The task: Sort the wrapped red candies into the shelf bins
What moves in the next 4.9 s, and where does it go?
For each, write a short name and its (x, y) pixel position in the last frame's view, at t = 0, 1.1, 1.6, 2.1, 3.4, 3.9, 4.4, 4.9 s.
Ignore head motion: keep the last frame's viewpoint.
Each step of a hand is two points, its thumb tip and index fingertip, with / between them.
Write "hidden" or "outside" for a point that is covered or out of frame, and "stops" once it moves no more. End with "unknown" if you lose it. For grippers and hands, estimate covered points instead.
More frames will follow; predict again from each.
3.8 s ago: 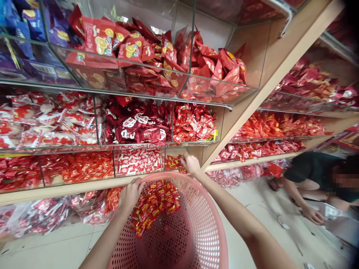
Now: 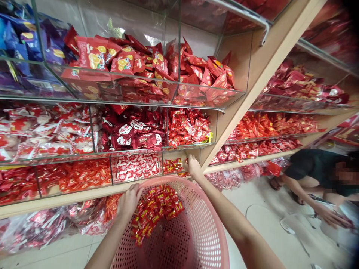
pink perforated plastic basket: (169, 233) (167, 241) (167, 240) (168, 235) (169, 222) (170, 224) (170, 226) (170, 227)
handful of red and yellow candies: hidden hidden hidden (180, 196) (165, 166) (170, 163) (172, 162) (174, 160)

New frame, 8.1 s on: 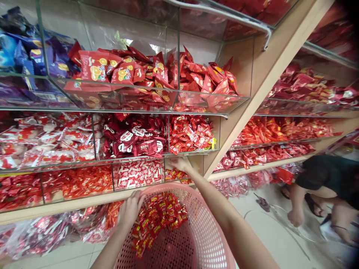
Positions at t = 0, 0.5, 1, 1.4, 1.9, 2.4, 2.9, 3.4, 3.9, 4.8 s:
left hand: (143, 196)/(141, 192) (143, 196)/(142, 192) (143, 196)/(142, 192) (143, 196)/(141, 192) (143, 196)/(142, 192) (143, 196)/(142, 192) (143, 196)/(142, 192) (143, 196)/(142, 192) (143, 196)/(142, 192) (134, 202)/(133, 197)

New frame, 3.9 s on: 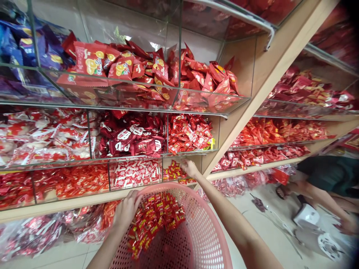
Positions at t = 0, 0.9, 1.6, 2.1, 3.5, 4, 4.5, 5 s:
pink perforated plastic basket: (169, 235) (165, 233) (166, 217) (166, 220) (161, 251) (160, 260) (160, 256) (164, 244)
small bunch of red wrapped candies: hidden hidden hidden (206, 140) (182, 209) (149, 257) outside outside
left hand: (140, 195)/(139, 192) (131, 202)/(130, 196) (126, 205)/(127, 197) (123, 211)/(123, 199) (127, 213)/(124, 201) stops
right hand: (180, 165)/(180, 161) (187, 188)/(183, 180) (204, 173)/(198, 166) (199, 140)/(202, 134) (185, 212)/(183, 210) (155, 266)/(151, 262) outside (187, 198)/(183, 199)

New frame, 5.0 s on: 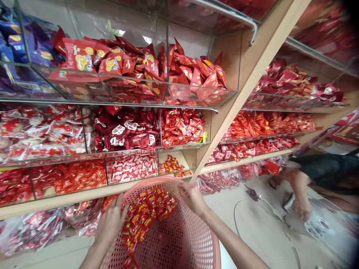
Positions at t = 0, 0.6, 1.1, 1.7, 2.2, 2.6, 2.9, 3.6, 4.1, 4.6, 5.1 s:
pink perforated plastic basket: (160, 232) (164, 224) (165, 221) (164, 219) (165, 219) (165, 221) (165, 223) (161, 237) (163, 247) stops
red wrapped candy: hidden hidden (201, 133) (201, 133) (200, 131) (201, 133) (201, 132) (166, 198) (146, 246) (148, 253) (142, 254)
right hand: (182, 188)/(178, 190) (192, 175)/(191, 177) (196, 133)/(199, 124) (195, 131)/(199, 124) (196, 132)/(196, 127) (197, 133)/(197, 128) (198, 132)/(195, 125) (165, 197)/(160, 199) (138, 247)/(139, 248) (147, 259)/(147, 264) (137, 268)/(146, 250)

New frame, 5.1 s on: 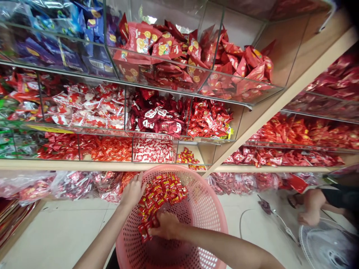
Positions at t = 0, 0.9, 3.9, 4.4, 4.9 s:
pink perforated plastic basket: (172, 221) (172, 211) (176, 192) hidden hidden
red wrapped candy: hidden hidden (231, 123) (218, 115) (234, 119)
left hand: (144, 181)/(143, 172) (144, 180)/(142, 171) (137, 183)/(141, 174) unknown
right hand: (150, 232)/(157, 221) (208, 171)/(205, 169) (231, 126)/(227, 122) (213, 113)/(215, 115) (228, 120)/(230, 116)

